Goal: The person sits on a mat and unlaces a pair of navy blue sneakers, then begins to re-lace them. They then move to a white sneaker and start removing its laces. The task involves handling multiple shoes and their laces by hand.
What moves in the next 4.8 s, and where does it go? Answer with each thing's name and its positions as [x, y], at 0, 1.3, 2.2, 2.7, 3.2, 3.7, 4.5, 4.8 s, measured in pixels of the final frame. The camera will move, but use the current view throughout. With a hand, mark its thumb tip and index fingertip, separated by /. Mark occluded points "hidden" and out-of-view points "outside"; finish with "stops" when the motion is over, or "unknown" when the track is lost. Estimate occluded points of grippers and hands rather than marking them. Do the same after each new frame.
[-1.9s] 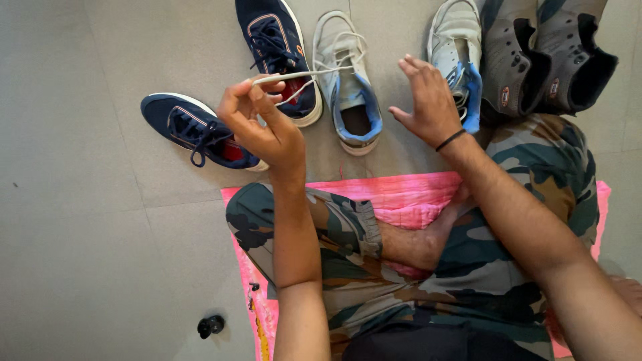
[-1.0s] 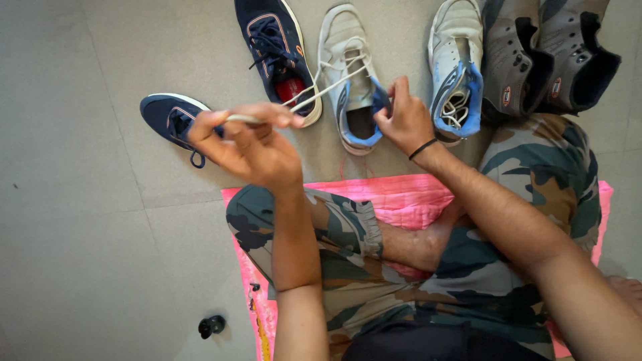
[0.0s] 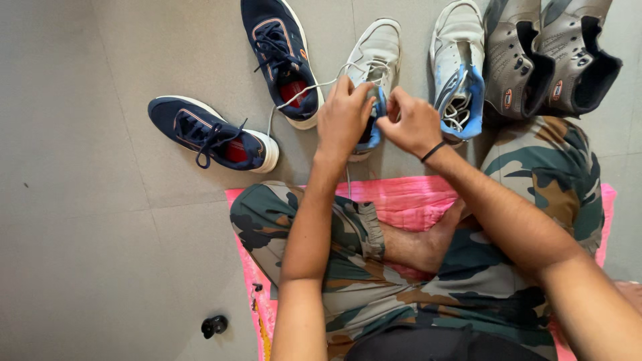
white sneaker with blue lining: [369, 85] [367, 91] [369, 90] [372, 88] [368, 89] [369, 91] [380, 94] [380, 95]
white shoelace: [353, 78] [365, 83] [362, 89] [363, 94] [403, 75] [425, 66] [444, 85] [427, 74]
left hand: [372, 98]/[369, 85] [368, 90]/[360, 93] [352, 78]/[362, 84] [351, 80]/[373, 64] [371, 91]/[381, 75] [360, 100]/[360, 79] [364, 101]/[370, 93] [366, 105]/[371, 96]
right hand: [381, 117]/[394, 105] [391, 93]/[383, 75] [385, 94]/[378, 82] [357, 121]/[356, 115] [458, 39]/[454, 35] [578, 7]/[573, 8] outside/[576, 14] [490, 24]/[486, 31]

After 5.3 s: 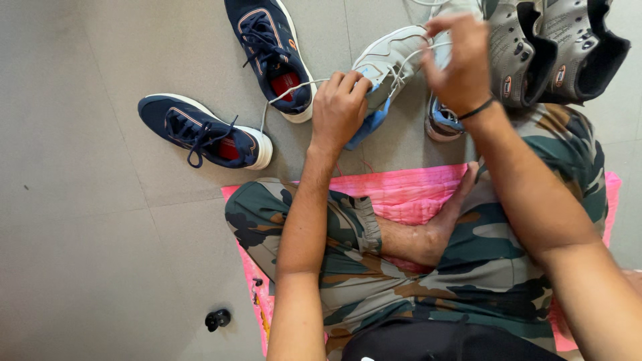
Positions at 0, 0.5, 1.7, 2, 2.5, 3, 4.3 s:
white shoelace: [409, 60] [383, 71] [442, 46] [427, 46] [424, 45] [411, 55] [406, 58]
left hand: [363, 95]/[366, 87] [363, 96]/[368, 87] [386, 102]/[372, 85] [382, 107]/[376, 91] [380, 105]/[375, 87] [379, 105]/[376, 85] [381, 110]/[374, 90]
right hand: [425, 52]/[431, 31] [390, 80]/[385, 68] outside outside [511, 22]/[513, 21] [406, 84]/[403, 80] [389, 92]/[392, 86]

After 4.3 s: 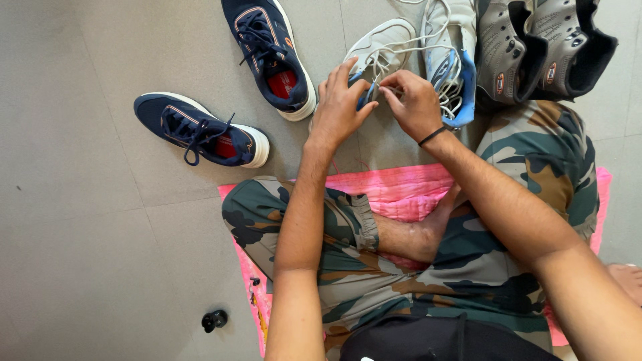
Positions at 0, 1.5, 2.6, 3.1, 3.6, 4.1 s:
white shoelace: [399, 55] [402, 52] [391, 86] [401, 84] [391, 79] [397, 90]
left hand: [375, 107]/[368, 87] [372, 117]/[380, 92] [372, 120]/[380, 95] [372, 121]/[379, 96] [372, 118]/[374, 101] [372, 120]/[374, 102]
right hand: [383, 89]/[386, 83] [383, 82]/[386, 80] [470, 103]/[450, 102] [418, 61]/[418, 64] [397, 62]/[395, 71] [518, 83]/[500, 82]

